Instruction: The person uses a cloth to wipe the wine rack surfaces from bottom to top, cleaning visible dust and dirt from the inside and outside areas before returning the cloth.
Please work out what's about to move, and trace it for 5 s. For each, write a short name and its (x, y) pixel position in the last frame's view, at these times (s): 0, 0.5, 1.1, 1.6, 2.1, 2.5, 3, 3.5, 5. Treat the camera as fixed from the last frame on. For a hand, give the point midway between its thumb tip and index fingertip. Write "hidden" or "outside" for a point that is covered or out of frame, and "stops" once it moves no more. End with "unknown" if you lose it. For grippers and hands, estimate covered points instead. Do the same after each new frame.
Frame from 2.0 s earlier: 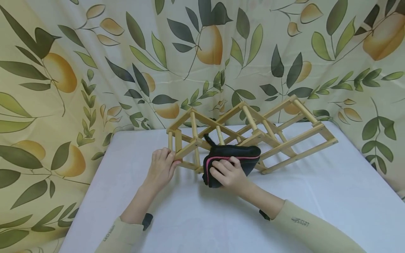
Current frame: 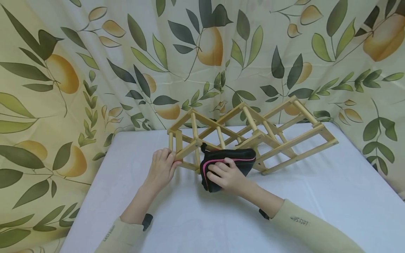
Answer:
wooden folding wine rack: (244, 138) (245, 138) (244, 138) (242, 138) (242, 138) (241, 138) (237, 137) (238, 138) (243, 149)
dark cloth with pink stripe: (227, 166) (231, 165) (249, 165) (265, 167) (271, 168) (279, 167) (290, 165) (295, 165) (320, 168)
left hand: (185, 160) (185, 160) (184, 157) (196, 125) (202, 127) (205, 130) (211, 138) (214, 141) (237, 160)
right hand: (215, 177) (218, 175) (236, 181) (251, 185) (256, 185) (265, 182) (278, 177) (283, 176) (305, 179)

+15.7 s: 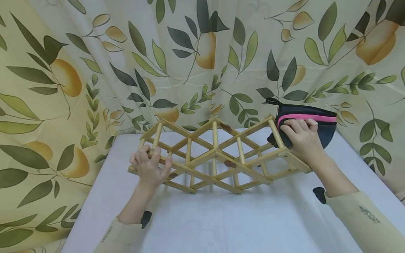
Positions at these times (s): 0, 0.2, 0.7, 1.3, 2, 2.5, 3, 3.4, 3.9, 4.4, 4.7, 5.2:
wooden folding wine rack: (216, 155) (216, 155) (216, 155) (216, 155) (216, 155) (216, 155) (216, 155) (216, 155) (216, 154) (218, 153) (226, 149) (231, 144)
dark cloth with pink stripe: (304, 125) (302, 125) (300, 125) (312, 134) (306, 132) (301, 126) (302, 128) (304, 131) (307, 129) (325, 113) (323, 118) (287, 143)
left hand: (173, 153) (172, 153) (172, 153) (172, 152) (172, 153) (172, 152) (172, 152) (172, 153) (174, 153) (176, 153) (186, 148) (196, 143)
right hand: (286, 134) (285, 133) (286, 133) (292, 134) (287, 136) (285, 135) (286, 136) (286, 136) (293, 134) (316, 116) (314, 121) (274, 150)

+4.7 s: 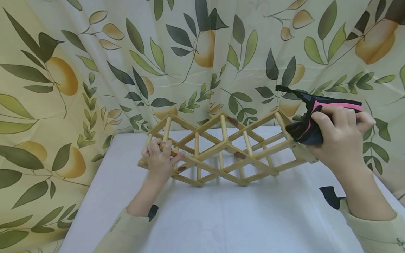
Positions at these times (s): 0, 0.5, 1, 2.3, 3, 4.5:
dark cloth with pink stripe: (323, 118) (287, 143) (276, 149) (269, 150) (266, 156) (270, 159)
left hand: (185, 148) (195, 142) stops
right hand: (314, 120) (274, 150) (259, 161) (250, 154) (246, 162) (253, 162)

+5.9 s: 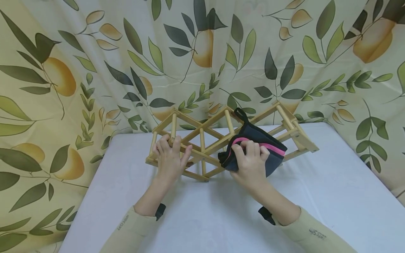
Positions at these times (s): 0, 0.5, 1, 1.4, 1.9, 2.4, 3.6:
dark cloth with pink stripe: (252, 148) (267, 154) (273, 128) (269, 104) (262, 113) (258, 114) (263, 118)
right hand: (238, 153) (253, 158) (259, 126) (253, 108) (248, 120) (242, 122) (245, 123)

